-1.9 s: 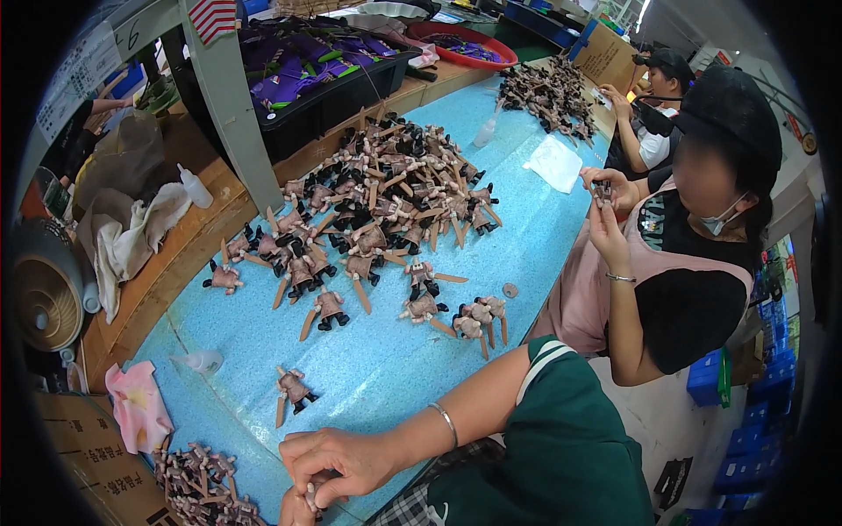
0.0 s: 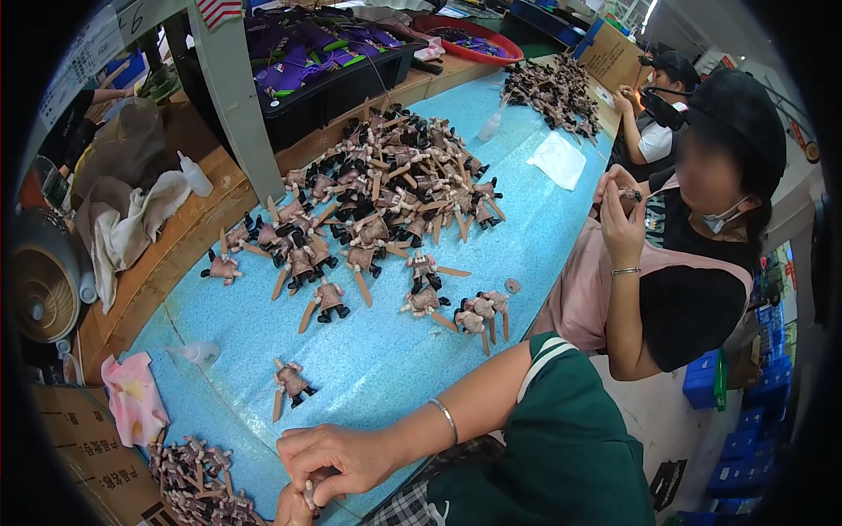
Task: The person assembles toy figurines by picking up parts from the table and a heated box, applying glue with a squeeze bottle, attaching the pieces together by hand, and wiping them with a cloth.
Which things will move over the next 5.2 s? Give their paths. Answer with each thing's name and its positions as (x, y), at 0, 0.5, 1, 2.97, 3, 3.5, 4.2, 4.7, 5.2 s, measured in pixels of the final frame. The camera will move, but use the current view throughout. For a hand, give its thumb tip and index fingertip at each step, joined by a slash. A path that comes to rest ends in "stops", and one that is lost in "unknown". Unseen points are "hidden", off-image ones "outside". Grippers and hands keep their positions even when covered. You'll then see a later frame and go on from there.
pinkish-brown toy figurine with sword: (311, 492) (333, 477) (319, 471) (320, 468) (319, 468) (320, 468) (325, 475) (323, 482) (306, 472)
right hand: (320, 504)/(311, 490) (333, 498)/(319, 480) (326, 483)/(311, 468) (333, 468)/(316, 461) (333, 468)/(316, 462) (334, 469)/(317, 463) (341, 479)/(325, 469) (344, 484)/(323, 477) (324, 471)/(288, 450)

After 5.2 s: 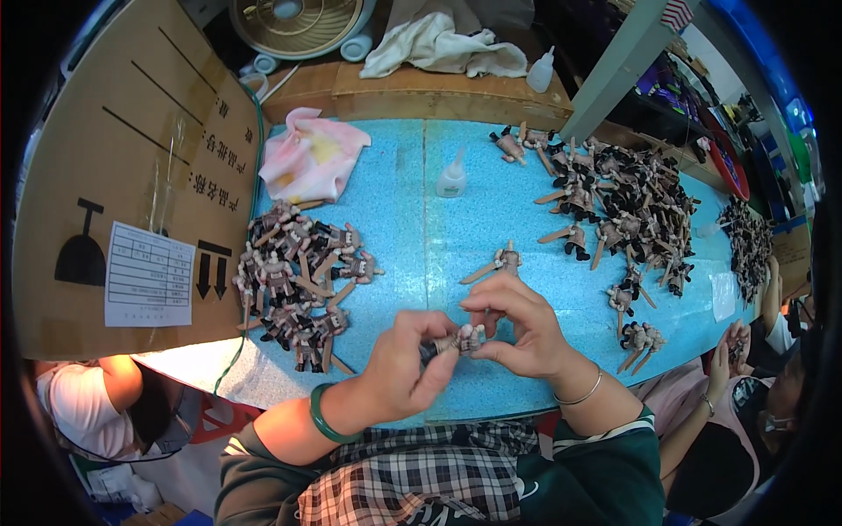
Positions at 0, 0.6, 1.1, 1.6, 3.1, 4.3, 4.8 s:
pinkish-brown toy figurine with sword: (459, 342) (463, 339) (446, 319) (415, 284) (408, 303) stops
translucent glue squeeze bottle: (453, 179) (453, 179) (453, 179) (460, 181) (487, 360) (487, 359) (528, 311)
left hand: (454, 350)/(441, 328) (456, 347)/(453, 334) (451, 335)/(443, 315) (426, 289)/(408, 273) (425, 312)/(397, 305) (428, 314)/(398, 305) unknown
right hand: (471, 354)/(468, 312) (473, 345)/(467, 329) (482, 322)/(477, 287) (458, 200)/(462, 167) (485, 366)/(493, 353) (493, 363)/(489, 355) unknown

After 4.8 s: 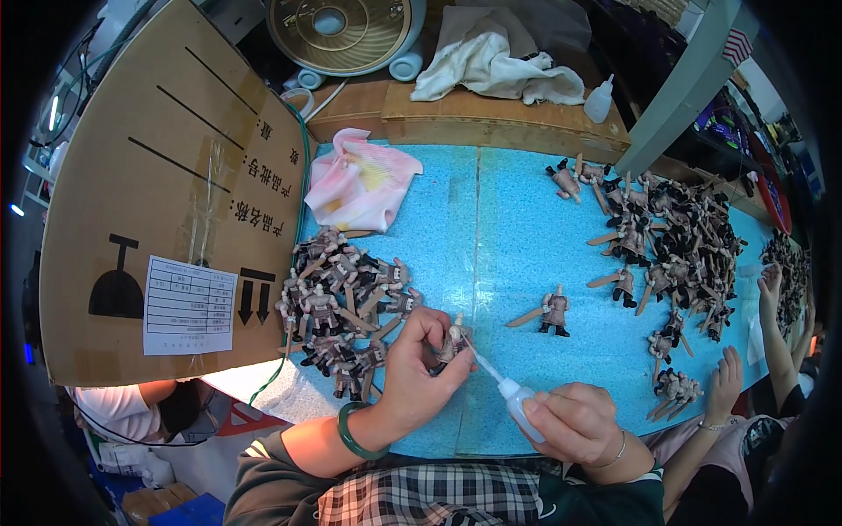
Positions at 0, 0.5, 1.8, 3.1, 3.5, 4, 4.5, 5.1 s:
pinkish-brown toy figurine with sword: (453, 338) (455, 334) (492, 367) (495, 367) (488, 369) (469, 363) (492, 374) (488, 372)
translucent glue squeeze bottle: (568, 365) (610, 318) (530, 221) stops

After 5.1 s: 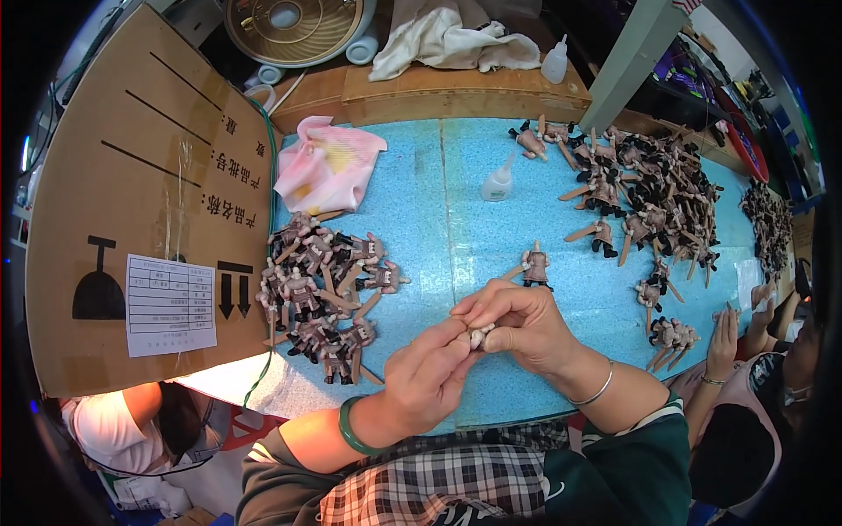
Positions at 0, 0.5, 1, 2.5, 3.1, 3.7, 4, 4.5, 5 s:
pinkish-brown toy figurine with sword: (476, 337) (475, 331) (464, 320) (472, 341) (475, 346) (477, 355) stops
left hand: (473, 347)/(468, 338) (482, 350)/(472, 330) (450, 314)/(459, 305) (458, 309)/(462, 335) (462, 317)/(463, 340) (468, 330)/(466, 342) stops
right hand: (482, 348)/(477, 329) (485, 337)/(478, 319) (502, 302)/(490, 285) (481, 345)/(480, 339) (485, 352)/(484, 344) (491, 363)/(489, 352) stops

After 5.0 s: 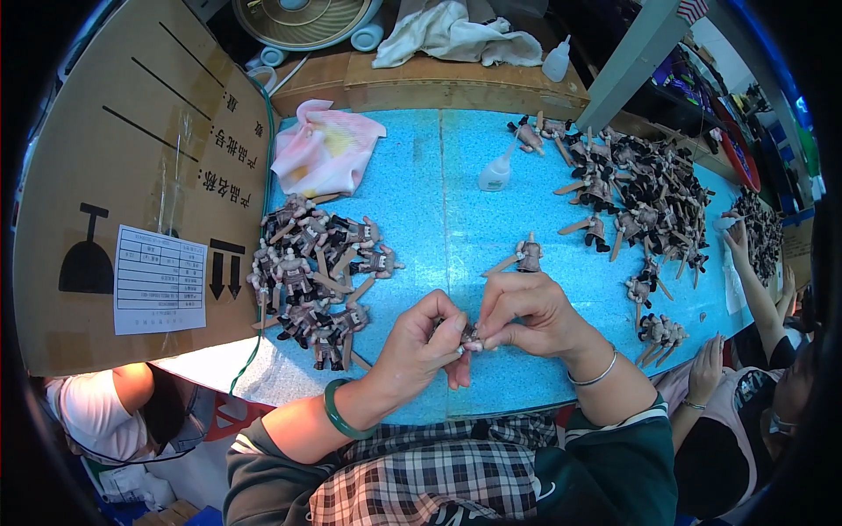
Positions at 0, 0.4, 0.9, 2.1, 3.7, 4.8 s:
pinkish-brown toy figurine with sword: (529, 255) (529, 255) (529, 255) (529, 255) (513, 251) (439, 278)
translucent glue squeeze bottle: (495, 172) (495, 172) (495, 172) (495, 172) (495, 172) (551, 300)
left hand: (462, 315)/(459, 329) (459, 310)/(459, 328) (455, 304)/(458, 327) (453, 299)/(462, 324) (489, 294)/(480, 243) (459, 286)/(453, 261)
right hand: (484, 348)/(488, 339) (483, 344)/(487, 335) (479, 341)/(482, 334) (483, 334)/(477, 324) (528, 253)/(510, 230) (534, 303)/(541, 266)

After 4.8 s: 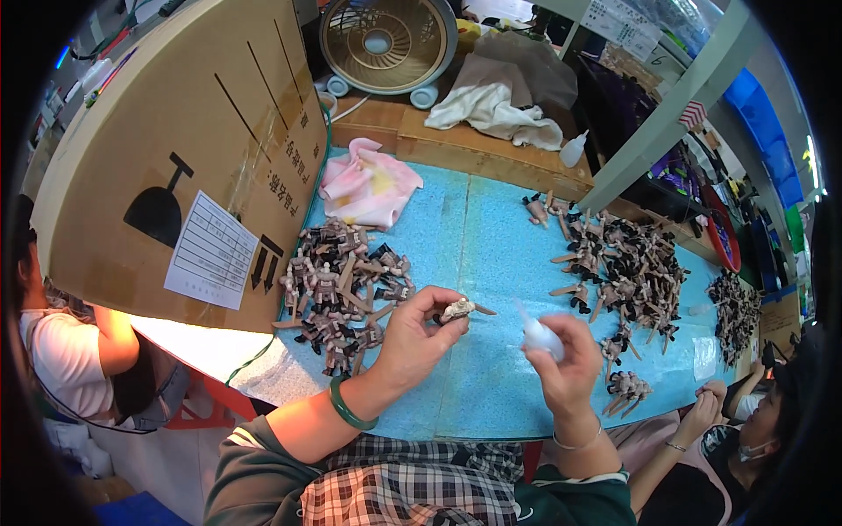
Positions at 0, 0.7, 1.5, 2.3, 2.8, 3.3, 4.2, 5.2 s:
translucent glue squeeze bottle: (541, 341) (529, 377) (526, 374) (526, 375) (528, 377) (529, 380) (522, 381) (529, 380)
left hand: (465, 324)/(463, 302) (461, 330)/(460, 307) (462, 332)/(460, 307) (463, 332)/(461, 310) (462, 331)/(461, 309) (464, 331)/(460, 311) (468, 341)/(468, 320) (468, 338)/(466, 317)
right hand: (526, 344)/(535, 315) (514, 385)/(536, 369) (514, 381)/(532, 366) (515, 381)/(530, 367) (514, 384)/(532, 369) (515, 385)/(533, 371) (509, 388)/(526, 373) (515, 387)/(535, 373)

